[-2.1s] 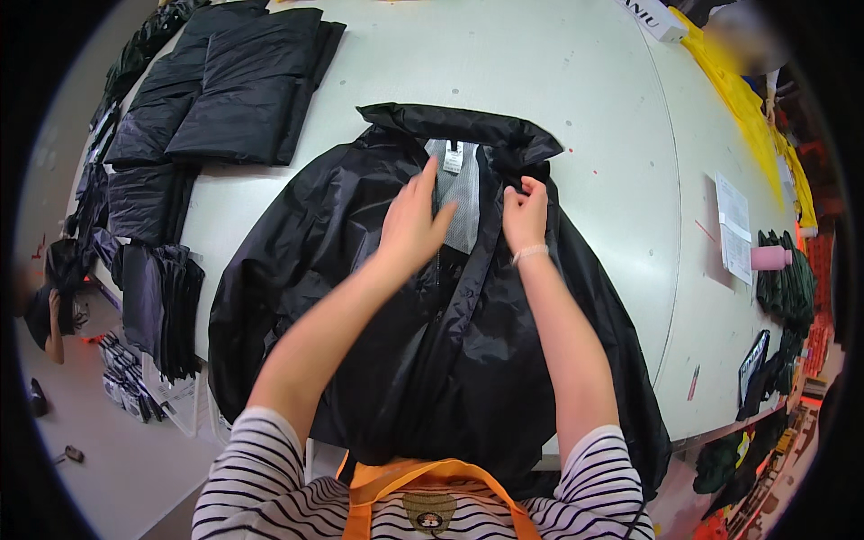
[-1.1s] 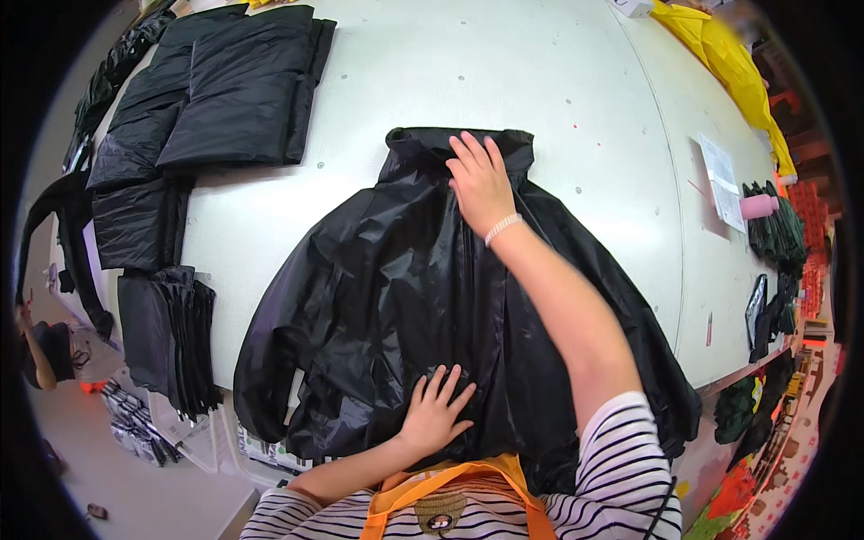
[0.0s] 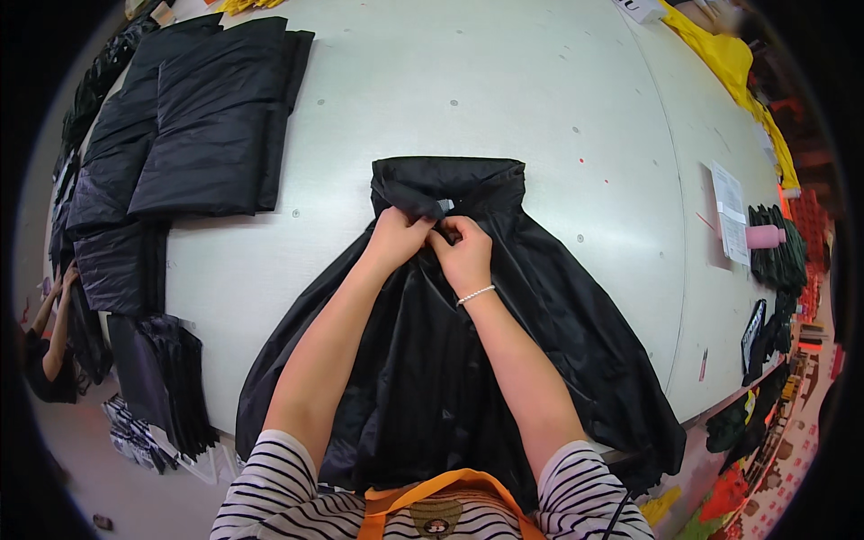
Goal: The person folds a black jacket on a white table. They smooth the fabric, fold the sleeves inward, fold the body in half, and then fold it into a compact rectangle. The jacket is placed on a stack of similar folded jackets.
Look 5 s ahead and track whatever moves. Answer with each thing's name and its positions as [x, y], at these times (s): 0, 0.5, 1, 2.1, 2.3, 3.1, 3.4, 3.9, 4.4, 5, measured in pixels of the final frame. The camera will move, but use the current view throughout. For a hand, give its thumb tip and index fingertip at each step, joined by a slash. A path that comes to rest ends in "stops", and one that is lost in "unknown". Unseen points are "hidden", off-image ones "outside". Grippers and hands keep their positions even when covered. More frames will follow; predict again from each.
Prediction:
black jacket: [445, 331] [452, 353] [448, 366] [452, 358] [445, 345] [477, 322] [495, 334] [509, 350] [458, 338] [456, 344]
left hand: [429, 217]/[426, 222] [449, 373]/[425, 369] [438, 360]/[412, 368] [363, 449]/[348, 421] [358, 387]/[343, 353] [443, 347]/[426, 355] [440, 341]/[430, 354] [401, 402]/[402, 376] [371, 394]/[354, 368] [455, 444]/[451, 444]
right hand: [431, 232]/[440, 227] [462, 284]/[474, 281] [459, 369]/[463, 362] [511, 440]/[543, 416] [529, 364]/[556, 336] [462, 365]/[462, 355] [442, 369]/[450, 364] [437, 378]/[450, 367] [505, 405]/[535, 385] [483, 449]/[485, 433]

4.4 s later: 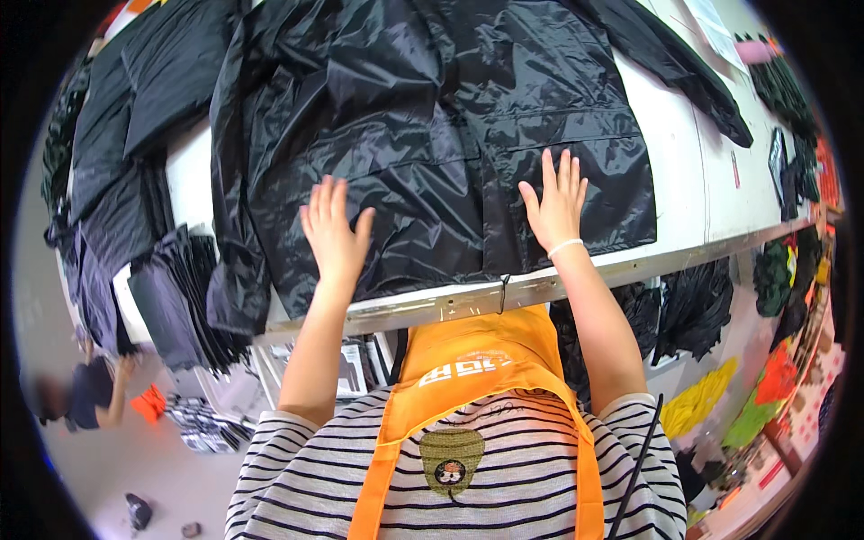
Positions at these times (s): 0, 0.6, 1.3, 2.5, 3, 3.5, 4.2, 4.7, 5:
black jacket: [439, 121] [438, 127] [453, 112] [484, 83] [650, 243] [603, 384] [743, 296] [465, 162] [453, 153]
left hand: [372, 216]/[347, 190] [483, 258]/[480, 264] [499, 261]/[499, 265] [545, 26]/[508, 38] outside outside [404, 480]/[407, 455] [395, 267]/[344, 250] [319, 285]/[312, 288]
right hand: [519, 192]/[542, 160] [513, 250]/[509, 230] [519, 270]/[508, 253] [614, 83]/[593, 58] [580, 104]/[570, 90] [640, 288]/[636, 277] unknown

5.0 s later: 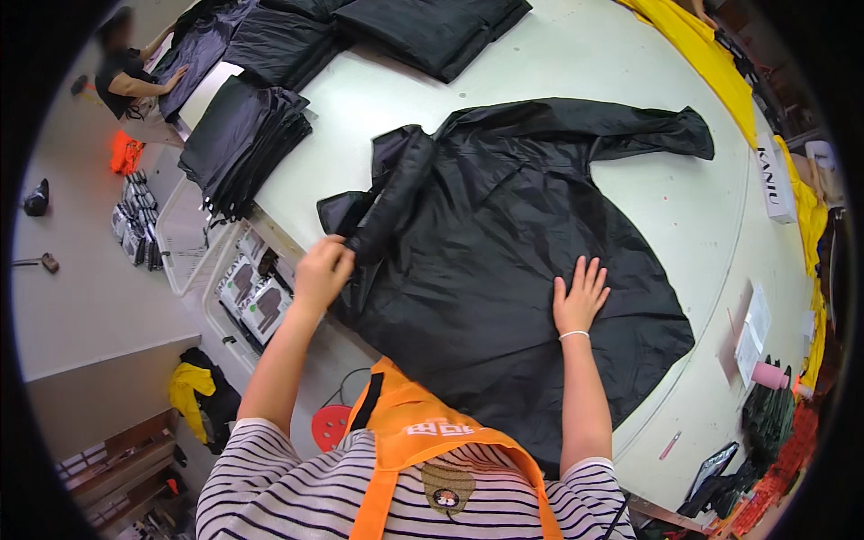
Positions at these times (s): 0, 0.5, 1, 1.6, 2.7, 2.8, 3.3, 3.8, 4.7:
black jacket: [506, 270] [461, 235] [428, 208] [463, 199] [577, 244] [582, 246] [531, 251] [533, 238] [547, 293]
left hand: [348, 253]/[342, 249] [319, 245]/[322, 246] [283, 219]/[283, 217] [264, 165]/[266, 149] [489, 31]/[484, 35] [489, 28]/[485, 30] [387, 222]/[383, 180] [413, 170]/[407, 136] [348, 233]/[335, 203]
right hand: [560, 280]/[585, 258] [463, 162]/[465, 145] [372, 124]/[375, 125] [386, 91]/[392, 76] [715, 365]/[702, 361] [720, 357]/[709, 354] [660, 348]/[692, 360] [613, 282]/[643, 274] [634, 458]/[627, 456]

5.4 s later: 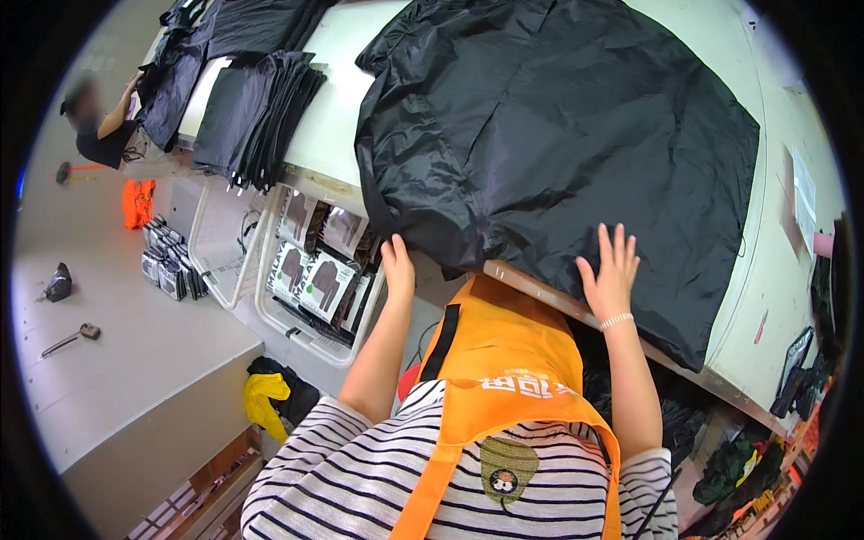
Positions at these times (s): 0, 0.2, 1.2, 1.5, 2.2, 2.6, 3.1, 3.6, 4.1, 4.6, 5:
black jacket: [553, 148] [549, 150] [621, 170] [635, 163] [604, 158] [700, 151] [591, 117] [585, 112] [588, 128] [615, 130] [639, 134]
left hand: [397, 237]/[396, 237] [339, 239]/[353, 240] [434, 101]/[401, 76] [427, 100]/[395, 76] [363, 233]/[368, 239] [333, 69]/[369, 68] [383, 123]/[364, 111] [414, 104]/[407, 98] [404, 106]/[386, 105] [387, 110]/[379, 106] [570, 126]/[584, 88]
right hand: [584, 259]/[606, 227] [578, 257]/[601, 226] [708, 355]/[707, 359] [715, 354]/[717, 359] [676, 378]/[683, 357] [767, 276]/[774, 270] [768, 280]/[766, 278] [748, 284]/[744, 294] [645, 265]/[666, 243] [743, 270]/[746, 260] [746, 256]/[741, 264]

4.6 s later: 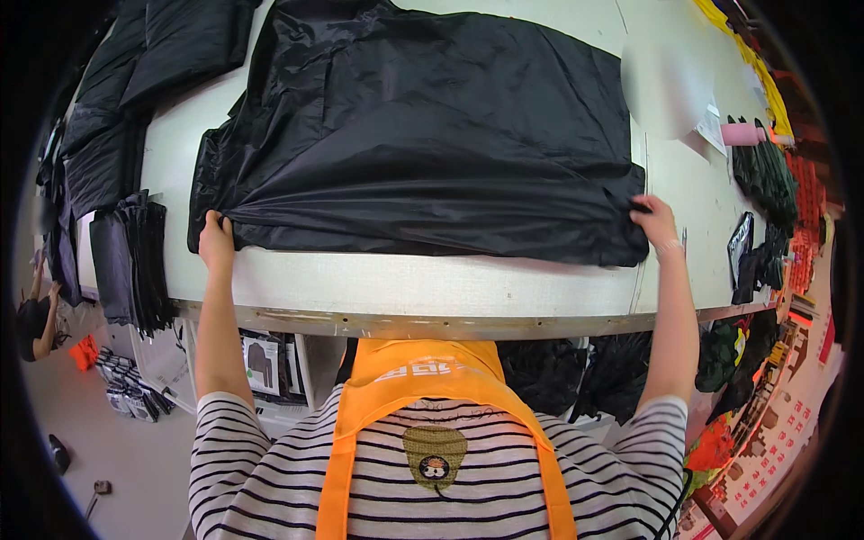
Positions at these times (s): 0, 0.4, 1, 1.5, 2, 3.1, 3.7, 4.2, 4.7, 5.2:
black jacket: [425, 148] [449, 143] [442, 130] [430, 130] [444, 99] [346, 185] [308, 178] [337, 187] [398, 184] [452, 187]
left hand: [225, 219]/[218, 218] [372, 175]/[371, 127] [413, 178]/[406, 122] [294, 30]/[246, 25] [190, 96]/[187, 88] [202, 219]/[213, 184] [237, 177]/[234, 155] [225, 161]/[221, 141] [206, 174]/[210, 160] [379, 214]/[364, 148]
right hand: [634, 213]/[636, 200] [629, 205]/[628, 211] [567, 187]/[577, 155] [563, 65]/[553, 27] [623, 108]/[615, 86] [487, 100]/[496, 98] outside [734, 413]/[736, 397] [736, 254]/[733, 248] [604, 177]/[613, 180]

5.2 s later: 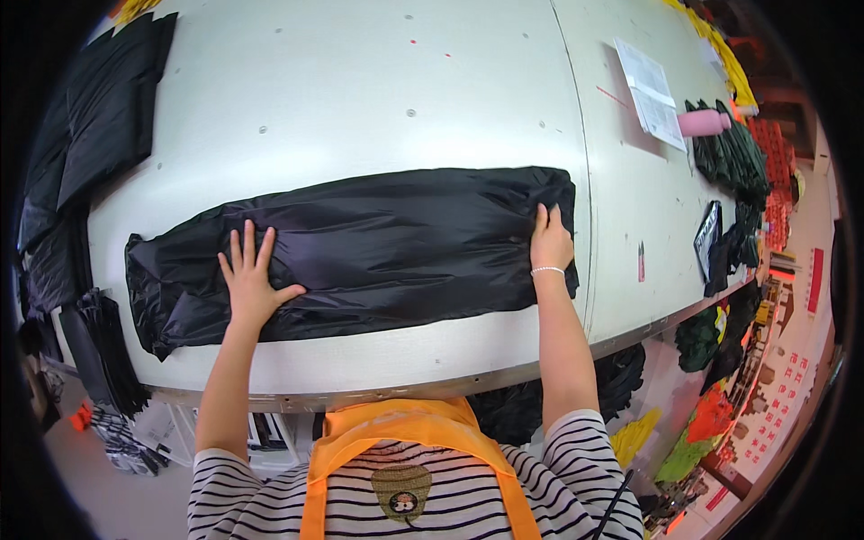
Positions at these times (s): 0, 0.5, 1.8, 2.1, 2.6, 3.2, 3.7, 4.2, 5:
black jacket: [365, 254] [386, 249] [305, 254] [307, 245] [309, 247] [306, 239] [307, 247] [306, 240] [249, 275]
left hand: [298, 290]/[270, 228] [474, 283]/[471, 223] [321, 202]/[334, 219] [317, 201]/[323, 218] [313, 200]/[322, 216] [314, 196]/[328, 210] [313, 196]/[320, 211] [313, 195]/[321, 208] [326, 292]/[297, 236]
right hand: [541, 208]/[554, 207] [533, 238]/[580, 226] [432, 202]/[431, 182] [415, 172]/[425, 139] [449, 272]/[451, 266] [477, 277]/[475, 271] [464, 262]/[461, 264] [510, 418]/[500, 415] [334, 251]/[321, 205]

